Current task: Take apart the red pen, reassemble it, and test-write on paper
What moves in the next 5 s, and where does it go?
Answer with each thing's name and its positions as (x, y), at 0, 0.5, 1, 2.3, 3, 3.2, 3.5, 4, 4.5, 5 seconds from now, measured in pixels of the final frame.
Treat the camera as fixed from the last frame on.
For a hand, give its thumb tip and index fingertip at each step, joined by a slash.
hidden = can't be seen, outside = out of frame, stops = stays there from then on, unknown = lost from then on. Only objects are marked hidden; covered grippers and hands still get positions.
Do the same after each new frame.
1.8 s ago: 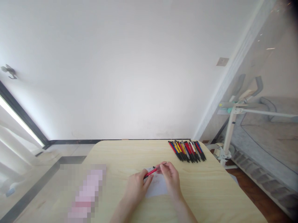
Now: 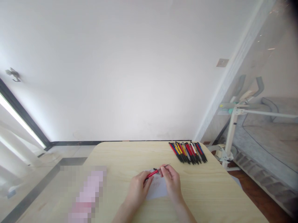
red pen barrel: (149, 175) (149, 175) (150, 175) hidden (136, 176) stops
black pen grip and tip section: (157, 170) (157, 170) (157, 170) (157, 170) (157, 170) (156, 172) (156, 177) (153, 186) (149, 200) (148, 211)
thin ink refill: (163, 168) (162, 167) (163, 167) hidden (138, 163) (133, 162) (140, 162) stops
right hand: (162, 168)/(160, 170) (161, 168)/(160, 170) (162, 167)/(159, 170) (159, 174)/(155, 173) (159, 174)/(157, 176) (158, 172)/(156, 174) (160, 169)/(158, 169) (160, 170)/(160, 171) (157, 193)/(148, 195) (148, 214)/(146, 212)

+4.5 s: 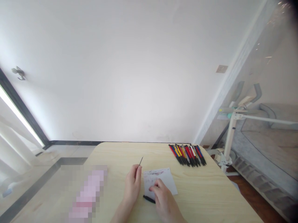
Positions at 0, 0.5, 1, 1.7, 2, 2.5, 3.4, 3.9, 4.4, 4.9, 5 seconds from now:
red pen barrel: (136, 173) (137, 174) (138, 174) (138, 174) (139, 174) (145, 177) stops
black pen grip and tip section: (149, 199) (148, 212) (164, 177) (164, 176) (164, 176) (164, 176) (164, 176) hidden hidden hidden hidden
thin ink refill: (141, 162) (141, 163) (142, 163) (143, 165) (145, 165) (153, 170) (155, 171) (154, 171) (153, 172) stops
left hand: (141, 168)/(142, 171) (142, 168)/(142, 171) (142, 169)/(144, 173) (143, 170)/(145, 173) (145, 171)/(146, 171) (150, 175)/(152, 177) stops
right hand: (158, 193)/(148, 195) (148, 214)/(146, 212) (165, 176)/(164, 179) (163, 167)/(161, 165) (161, 163)/(160, 161) (165, 162)/(164, 159) (165, 163)/(163, 160) (163, 163)/(162, 161) (161, 166)/(161, 163) (157, 169)/(156, 168) (157, 169)/(156, 168)

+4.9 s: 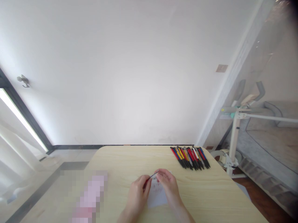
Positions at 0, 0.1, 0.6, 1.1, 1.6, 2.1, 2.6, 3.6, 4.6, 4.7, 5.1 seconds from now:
black pen grip and tip section: hidden hidden hidden hidden hidden hidden (166, 182) (172, 168) (170, 170) (170, 171) (161, 176)
thin ink refill: (153, 175) (153, 176) (154, 177) (154, 177) (155, 177) (155, 176) (145, 167) (157, 173) (159, 177) (159, 178) hidden
left hand: (151, 181)/(153, 183) (151, 182)/(154, 184) (152, 182)/(154, 182) (153, 182)/(155, 178) (153, 183)/(157, 178) (153, 182)/(155, 180) (145, 176)/(147, 174) (153, 181)/(155, 180) (154, 183)/(157, 184) stops
right hand: (158, 174)/(157, 173) (157, 174)/(157, 173) (156, 175)/(156, 175) (159, 173)/(158, 174) (160, 173)/(159, 174) (159, 174)/(158, 174) (166, 176)/(166, 175) (173, 168)/(171, 166) (171, 169)/(169, 167) (170, 169)/(168, 167) (162, 175)/(160, 174)

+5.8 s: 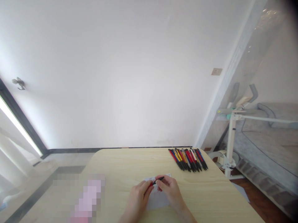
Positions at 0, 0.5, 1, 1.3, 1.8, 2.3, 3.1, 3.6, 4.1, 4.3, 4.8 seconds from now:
red pen barrel: (148, 189) (148, 189) (149, 190) (148, 190) (151, 187) (150, 188) (149, 196) (149, 196) (149, 192) stops
black pen grip and tip section: (159, 180) (158, 180) (160, 181) (159, 180) (161, 176) (160, 177) (155, 174) (154, 175) (155, 174) (154, 176) (151, 182)
left hand: (152, 187)/(157, 184) (153, 187)/(157, 186) (154, 188)/(157, 188) (154, 187)/(158, 184) (154, 187)/(159, 182) (154, 187)/(157, 187) (154, 181)/(157, 188) (154, 182)/(156, 189) (154, 181)/(156, 182) (153, 180)/(155, 182) (150, 179)/(151, 193)
right hand: (157, 181)/(156, 180) (155, 181)/(154, 180) (154, 180)/(155, 186) (156, 178)/(157, 182) (163, 173)/(159, 172) (164, 174)/(161, 172) (157, 167)/(154, 172) (154, 169)/(155, 175) (153, 170)/(159, 177) (152, 173)/(156, 179) (151, 172)/(150, 178)

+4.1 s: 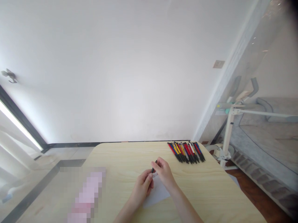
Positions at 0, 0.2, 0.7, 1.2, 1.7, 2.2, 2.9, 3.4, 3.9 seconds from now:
red pen barrel: (149, 183) (147, 186) (147, 184) (146, 189) (146, 188) (145, 190) stops
black pen grip and tip section: (154, 167) (153, 169) (150, 173) (152, 171) (152, 171) (151, 173) (151, 172) (153, 171) (154, 169)
left hand: (153, 173)/(155, 174) (152, 172)/(154, 173) (149, 171)/(150, 184) (151, 172)/(153, 179) stops
right hand: (152, 163)/(158, 169) (151, 166)/(155, 171) (151, 165)/(149, 170) (150, 167)/(154, 171) (153, 165)/(153, 169) (152, 167)/(153, 171) (151, 165)/(153, 170) (153, 163)/(154, 169) (152, 171)/(151, 169)

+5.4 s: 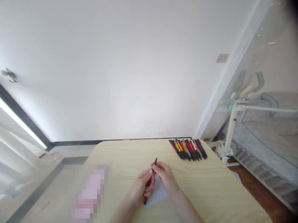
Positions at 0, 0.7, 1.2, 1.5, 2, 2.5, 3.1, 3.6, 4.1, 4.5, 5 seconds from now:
red pen barrel: (148, 186) (149, 186) (150, 187) (152, 190) (151, 186) (150, 186) (150, 188) (152, 185) (151, 179) (153, 182) (153, 182)
black pen grip and tip section: (155, 165) (155, 165) (155, 167) (158, 166) (157, 165) (158, 165) (158, 168) (161, 172) (163, 173) (163, 179) (162, 179)
left hand: (152, 170)/(153, 178) (152, 169)/(153, 180) (153, 174)/(157, 176) (157, 178)/(158, 176) (154, 174)/(160, 178) (154, 173)/(159, 178) (156, 174)/(159, 182) (158, 179)/(161, 185) (157, 179)/(160, 179) (159, 182)/(162, 185) (159, 183)/(161, 186)
right hand: (154, 166)/(152, 167) (156, 165)/(152, 165) (158, 161)/(155, 161) (160, 160)/(157, 161) (159, 159)/(157, 160) (159, 161)/(157, 161) (157, 165)/(160, 168) (162, 167)/(166, 173) (169, 174)/(164, 173) (169, 181)/(167, 186) (167, 178)/(171, 189)

